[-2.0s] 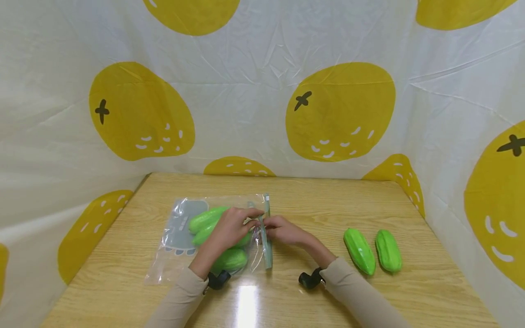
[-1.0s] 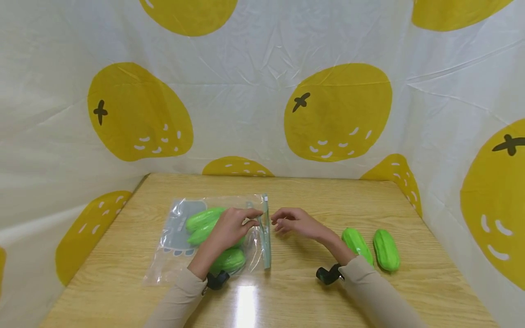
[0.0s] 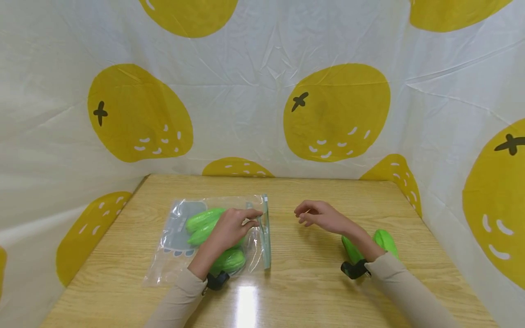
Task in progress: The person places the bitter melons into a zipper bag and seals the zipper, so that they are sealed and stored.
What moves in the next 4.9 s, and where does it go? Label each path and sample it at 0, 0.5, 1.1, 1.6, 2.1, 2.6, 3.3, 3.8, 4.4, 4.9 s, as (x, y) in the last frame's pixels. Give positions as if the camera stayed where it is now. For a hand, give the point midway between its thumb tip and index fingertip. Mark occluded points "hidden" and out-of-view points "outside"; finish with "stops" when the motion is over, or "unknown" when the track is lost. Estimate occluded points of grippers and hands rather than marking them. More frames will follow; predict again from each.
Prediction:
green bitter melon: (353, 251) (353, 251) (353, 251) (353, 251) (353, 251) (358, 251) (355, 252) (343, 245) (338, 239) (335, 233)
right hand: (303, 216) (313, 217) (326, 219) (337, 223) (355, 229) (358, 236) (362, 243) (355, 242) (352, 237) (347, 232)

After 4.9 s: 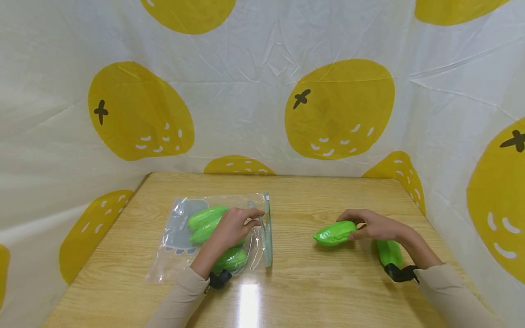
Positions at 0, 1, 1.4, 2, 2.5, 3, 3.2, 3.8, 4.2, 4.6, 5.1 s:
green bitter melon: (336, 233) (322, 227) (317, 225) (310, 223) (304, 221) (300, 223) (298, 223) (292, 227) (288, 229) (285, 229) (275, 228)
right hand: (349, 232) (336, 227) (330, 226) (323, 223) (317, 222) (313, 224) (312, 224) (305, 228) (302, 230) (297, 229) (286, 229)

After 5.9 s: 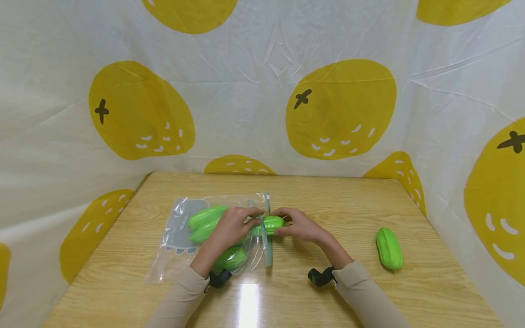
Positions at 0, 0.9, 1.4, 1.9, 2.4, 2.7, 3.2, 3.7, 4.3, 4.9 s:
green bitter melon: (267, 226) (267, 226) (266, 229) (259, 232) (253, 234) (251, 235) (244, 237) stops
green bitter melon: hidden hidden (202, 245) (201, 246) (197, 248) (196, 249) (189, 251) stops
right hand: (277, 225) (280, 224) (280, 226) (271, 229) (269, 230) (267, 230) (264, 230) (268, 229) (289, 225) (321, 221)

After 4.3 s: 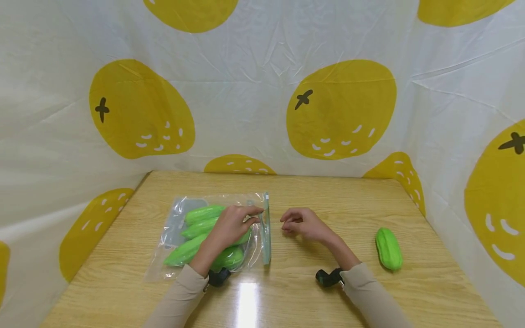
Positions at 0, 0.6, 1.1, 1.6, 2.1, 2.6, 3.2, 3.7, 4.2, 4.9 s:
right hand: (288, 225) (320, 221) (340, 217) (354, 219) (370, 220) (384, 224) (393, 236) (389, 234) (383, 234) (387, 238)

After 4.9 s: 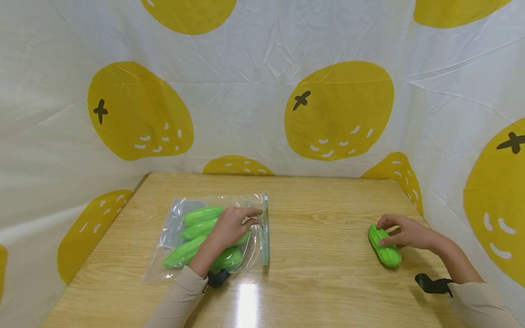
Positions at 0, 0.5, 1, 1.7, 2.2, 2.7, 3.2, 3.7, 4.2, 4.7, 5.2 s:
green bitter melon: (384, 246) (383, 247) (379, 241) (369, 232) (355, 229) (342, 224) (330, 221) (319, 220) (310, 220) (305, 220) (301, 221)
right hand: (385, 238) (384, 241) (381, 237) (371, 229) (360, 227) (350, 225) (338, 221) (328, 220) (319, 221) (313, 221) (311, 221)

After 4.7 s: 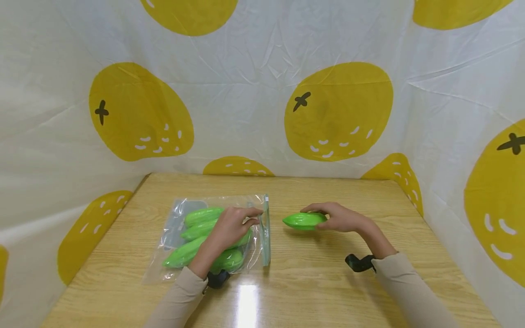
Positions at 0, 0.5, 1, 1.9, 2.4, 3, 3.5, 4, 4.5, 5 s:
green bitter melon: (305, 220) (302, 221) (297, 221) (292, 221) (290, 223) (286, 224) (284, 225) (283, 226) (280, 229) (276, 230)
right hand: (314, 221) (312, 221) (308, 221) (304, 222) (302, 223) (299, 224) (296, 225) (295, 226) (291, 228) (287, 230)

